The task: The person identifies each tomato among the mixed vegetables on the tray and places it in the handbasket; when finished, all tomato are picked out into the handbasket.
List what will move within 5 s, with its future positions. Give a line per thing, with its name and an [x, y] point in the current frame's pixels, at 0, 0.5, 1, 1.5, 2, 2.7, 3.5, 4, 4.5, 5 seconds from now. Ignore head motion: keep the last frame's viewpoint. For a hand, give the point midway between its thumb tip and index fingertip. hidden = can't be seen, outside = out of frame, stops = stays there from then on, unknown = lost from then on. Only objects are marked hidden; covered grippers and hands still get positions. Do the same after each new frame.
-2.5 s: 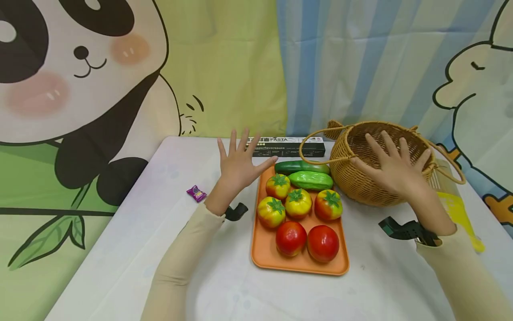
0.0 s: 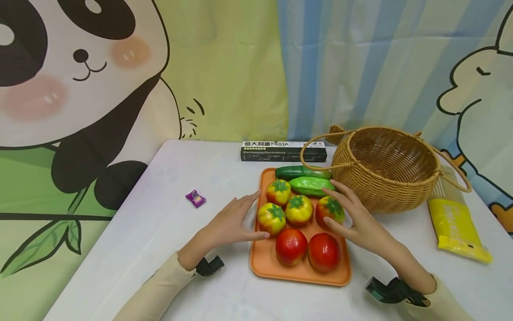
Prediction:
red-yellow tomato with green stem: [329, 211] [329, 211] [327, 213] [328, 213] [328, 212] [331, 209] [344, 202] [360, 192] [375, 180] [380, 165]
right hand: [323, 207] [325, 207] [323, 209] [322, 212] [323, 211] [325, 209] [340, 203] [357, 194] [372, 182] [380, 162]

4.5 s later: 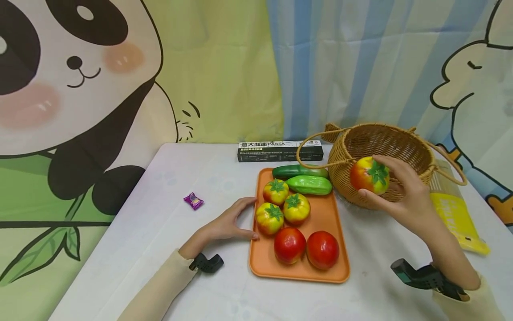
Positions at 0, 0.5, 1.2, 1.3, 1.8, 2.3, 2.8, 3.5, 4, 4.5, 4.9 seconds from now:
red-yellow tomato with green stem: [370, 177] [374, 162] [382, 151] [382, 151] [377, 153] [371, 158] hidden hidden hidden hidden hidden
right hand: [367, 178] [375, 159] [380, 147] [380, 148] [373, 149] [367, 154] [365, 159] [368, 156] [369, 157] [360, 160] [348, 160]

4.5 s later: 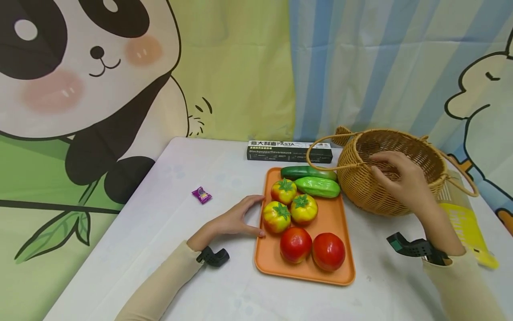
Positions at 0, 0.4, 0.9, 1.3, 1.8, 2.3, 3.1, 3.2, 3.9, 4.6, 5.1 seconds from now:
mostly yellow tomato with green stem: [304, 210] [304, 210] [304, 210] [304, 210] [304, 210] [303, 209] [307, 210] [307, 210] [312, 203] [317, 196] [325, 189]
right hand: [371, 164] [359, 163] [332, 180] [318, 193] [310, 203] [304, 210] [306, 209] [306, 209] [311, 202] [317, 195] [326, 188]

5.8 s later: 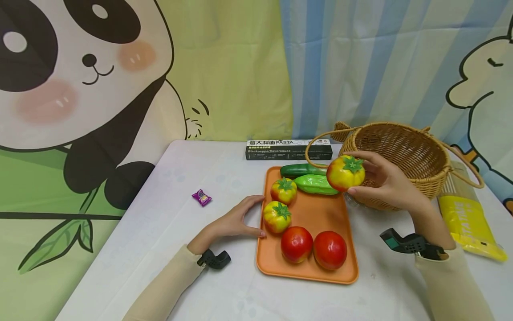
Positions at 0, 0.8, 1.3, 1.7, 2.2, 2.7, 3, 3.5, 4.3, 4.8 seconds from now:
mostly yellow tomato with green stem: [345, 173] [372, 156] [378, 151] [388, 147] [387, 146] [380, 152] [378, 157] hidden hidden hidden
right hand: [349, 173] [378, 156] [382, 151] [392, 144] [391, 143] [383, 149] [378, 155] [374, 160] [377, 159] [387, 154]

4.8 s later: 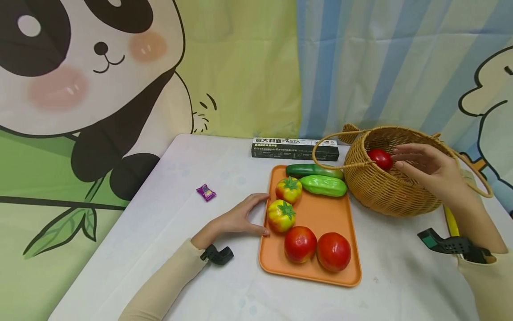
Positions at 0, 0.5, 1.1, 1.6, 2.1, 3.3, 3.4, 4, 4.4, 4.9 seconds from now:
large red tomato: [333, 251] [333, 251] [333, 251] [333, 251] [333, 251] [335, 252] [335, 252] [335, 252] [336, 248] [339, 242]
right hand: [397, 159] [403, 163] [387, 180] [369, 198] [348, 218] [331, 250] [331, 253] [332, 255] [333, 250] [336, 243]

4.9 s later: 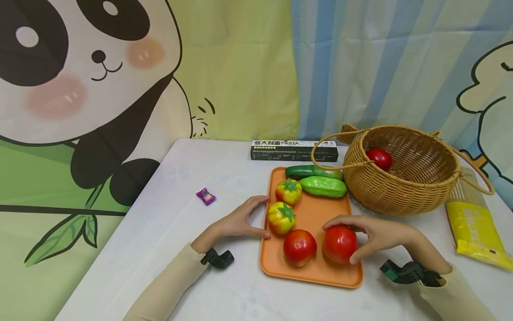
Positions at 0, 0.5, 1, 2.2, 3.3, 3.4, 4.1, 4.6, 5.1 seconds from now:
large red tomato: [340, 243] [345, 233] [350, 223] [371, 184] [389, 151] [390, 151] [390, 150] [382, 155] [379, 158]
right hand: [336, 244] [341, 233] [348, 224] [368, 185] [387, 147] [388, 146] [389, 143] [379, 151] [377, 155]

